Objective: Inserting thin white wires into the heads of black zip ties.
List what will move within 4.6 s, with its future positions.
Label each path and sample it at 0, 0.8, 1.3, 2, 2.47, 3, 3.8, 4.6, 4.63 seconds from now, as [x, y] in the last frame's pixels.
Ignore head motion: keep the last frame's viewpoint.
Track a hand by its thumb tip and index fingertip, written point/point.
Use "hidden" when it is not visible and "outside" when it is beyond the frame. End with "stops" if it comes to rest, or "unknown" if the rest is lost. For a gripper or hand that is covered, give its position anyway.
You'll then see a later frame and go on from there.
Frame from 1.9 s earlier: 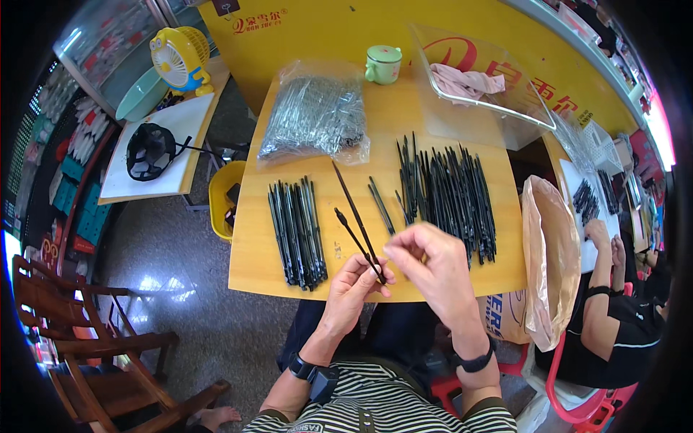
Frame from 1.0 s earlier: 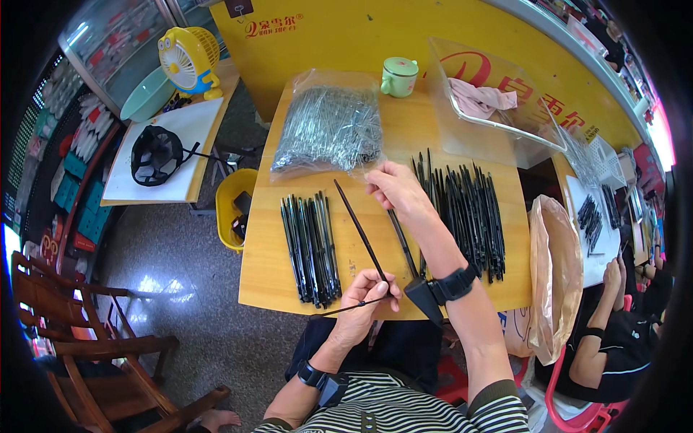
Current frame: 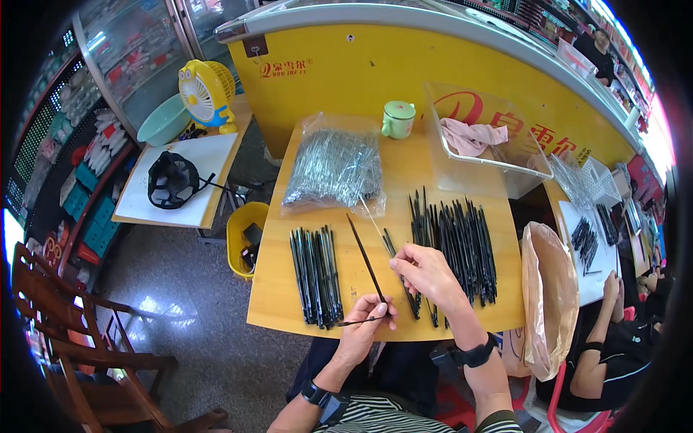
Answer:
black hinged plastic strip: [375, 281] [408, 320] [409, 320] [396, 319] [387, 322] [405, 323] [413, 305] [397, 296] [394, 296]
thin silvery wire: [378, 229] [453, 300] [452, 297] [460, 324] [466, 310] [461, 303] [454, 290] [424, 281] [418, 280]
left hand: [382, 307]/[389, 301] [406, 341]/[412, 321] [407, 344]/[411, 323] [400, 335]/[399, 320] [407, 336]/[409, 330] [416, 343]/[418, 344] [420, 324]/[418, 322] [397, 319]/[399, 311] [394, 318]/[396, 309]
right hand: [396, 263]/[400, 270] [429, 325]/[427, 323] [430, 325]/[426, 325] [436, 329]/[435, 326] [467, 313]/[454, 318] [463, 309]/[449, 308] [438, 311]/[434, 306] [412, 302]/[415, 296] [413, 301]/[415, 292]

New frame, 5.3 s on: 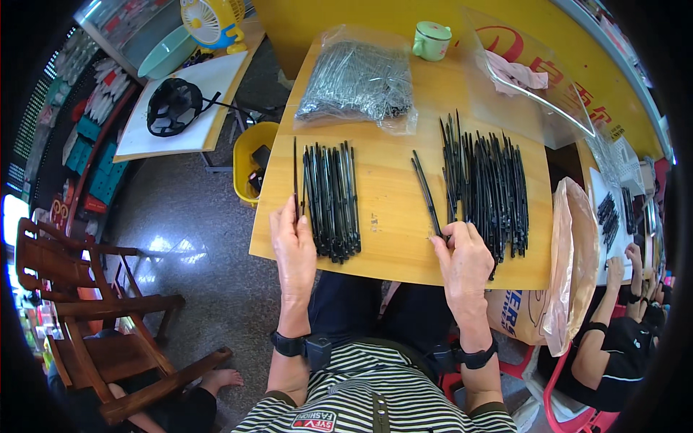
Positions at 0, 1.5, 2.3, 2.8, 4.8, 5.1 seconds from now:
black hinged plastic strip: [429, 199] [408, 224] [402, 230] [402, 231] [403, 235] [408, 241]
thin silvery wire: hidden hidden hidden hidden [392, 122] [400, 152]
left hand: [302, 219]/[293, 198] [407, 247]/[416, 232] [402, 249]/[416, 237] [403, 249]/[416, 239] [403, 248]/[413, 238] [407, 252]/[417, 242]
right hand: [439, 241]/[450, 236] [406, 271]/[406, 261] [400, 138]/[406, 143] [395, 129]/[403, 137] [399, 119]/[398, 120] [407, 150]/[405, 154]

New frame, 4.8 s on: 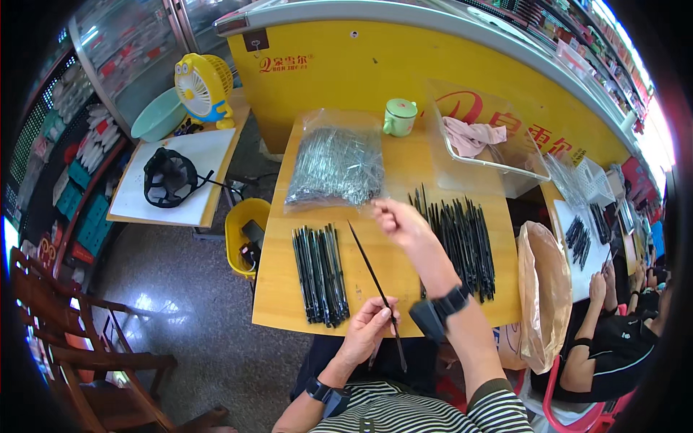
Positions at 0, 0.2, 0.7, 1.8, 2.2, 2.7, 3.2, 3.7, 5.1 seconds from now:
black hinged plastic strip: [384, 300] [389, 304] [396, 313] [397, 318] [380, 309] [388, 314] [395, 318] [400, 311] [413, 298]
thin silvery wire: [368, 201] [377, 230] [441, 269] [425, 282] [447, 310] [451, 285] [448, 285] [448, 289] [447, 282]
left hand: [386, 309]/[394, 300] [389, 313]/[397, 304] [396, 322]/[402, 304] [395, 324]/[399, 300] [381, 314]/[381, 302] [398, 321]/[400, 315] [404, 326]/[407, 326] [410, 321]/[412, 324] [413, 314]/[416, 310]
right hand: [374, 198]/[373, 199] [382, 228]/[381, 232] [434, 287]/[429, 286] [422, 291]/[421, 295] [432, 312]/[429, 307] [454, 287]/[443, 291] [452, 288]/[433, 291] [442, 295]/[433, 293] [425, 301]/[428, 299]

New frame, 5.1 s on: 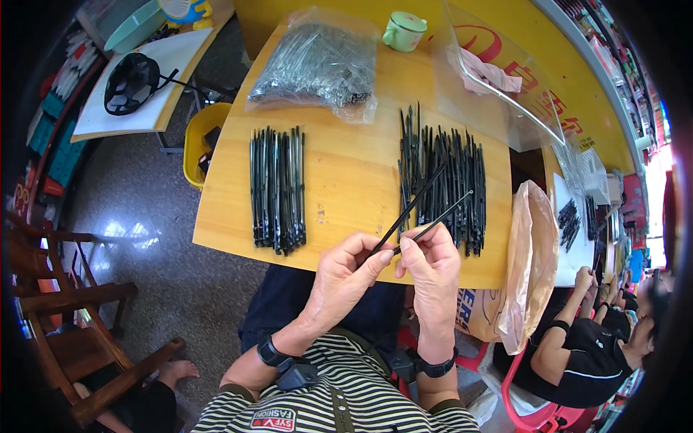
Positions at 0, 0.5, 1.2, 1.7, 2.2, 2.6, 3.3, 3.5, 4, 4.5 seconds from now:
black hinged plastic strip: [390, 232] [345, 187] [304, 183] [313, 185] stops
black hinged plastic strip: hidden hidden hidden [408, 218] [410, 232] [395, 244] [353, 212] [352, 209] stops
thin silvery wire: [435, 221] [349, 177] hidden hidden hidden hidden hidden hidden hidden hidden
left hand: [387, 252]/[391, 249] [337, 231]/[337, 221] [280, 200]/[257, 176] [300, 205]/[296, 185] [396, 260]/[409, 264] [389, 266]/[397, 255] [359, 232]/[366, 217] stops
right hand: [405, 239]/[408, 237] [338, 204]/[342, 209] [307, 191]/[313, 173] [408, 248]/[421, 243] [405, 261]/[410, 263] [391, 271]/[395, 268] [355, 107]/[352, 115] [351, 99]/[354, 100] [347, 87]/[349, 97] [341, 70]/[341, 83]

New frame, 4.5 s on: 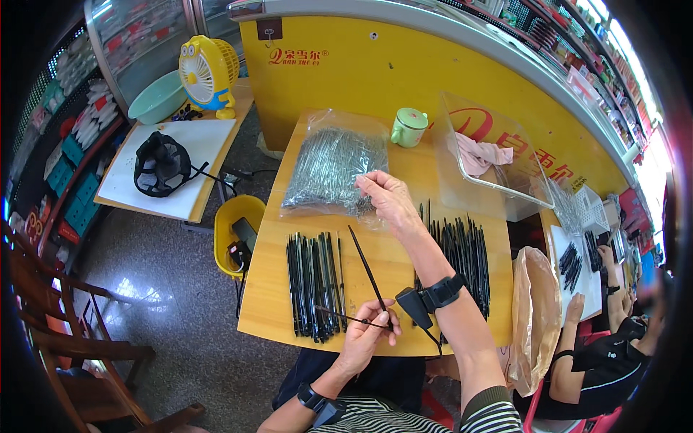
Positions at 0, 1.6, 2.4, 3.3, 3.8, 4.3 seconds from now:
right hand: [361, 179]/[362, 191] [350, 199]/[357, 194] [378, 194]/[381, 192] [376, 215]/[376, 210] [378, 221]/[380, 217] [384, 232]/[391, 238]

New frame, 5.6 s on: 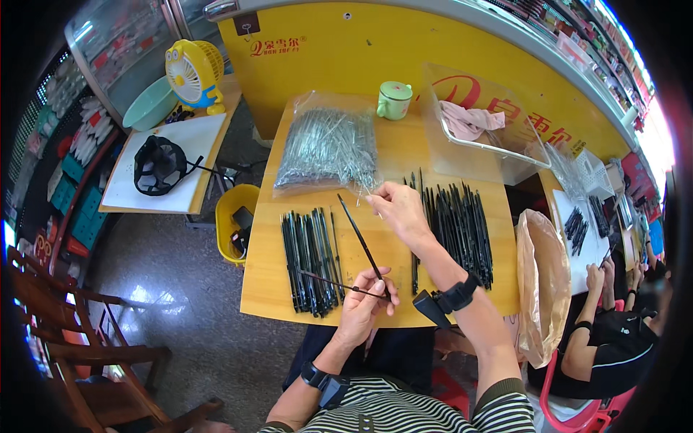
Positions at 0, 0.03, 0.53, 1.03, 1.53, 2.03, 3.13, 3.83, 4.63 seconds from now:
black hinged plastic strip: [376, 268] [375, 269] [373, 269] [393, 287] [403, 298] [406, 297] [387, 295] [390, 299] [403, 285]
thin silvery wire: [364, 189] [364, 191] [383, 228] [433, 258] [437, 265] [433, 267] [447, 272] [454, 285] [446, 270]
left hand: [379, 283]/[387, 270] [378, 282]/[386, 270] [381, 283]/[385, 272] [398, 307]/[401, 286] [407, 313]/[408, 287] [410, 316]/[413, 290] [395, 306]/[398, 302] [399, 310]/[400, 308] [412, 302]/[409, 302]
right hand: [371, 199]/[379, 205] [372, 200]/[380, 206] [396, 247]/[404, 252] [416, 284]/[415, 282] [424, 288]/[425, 289] [426, 285]/[427, 286] [494, 271]/[455, 264] [458, 285]/[452, 275] [439, 286]/[430, 276]

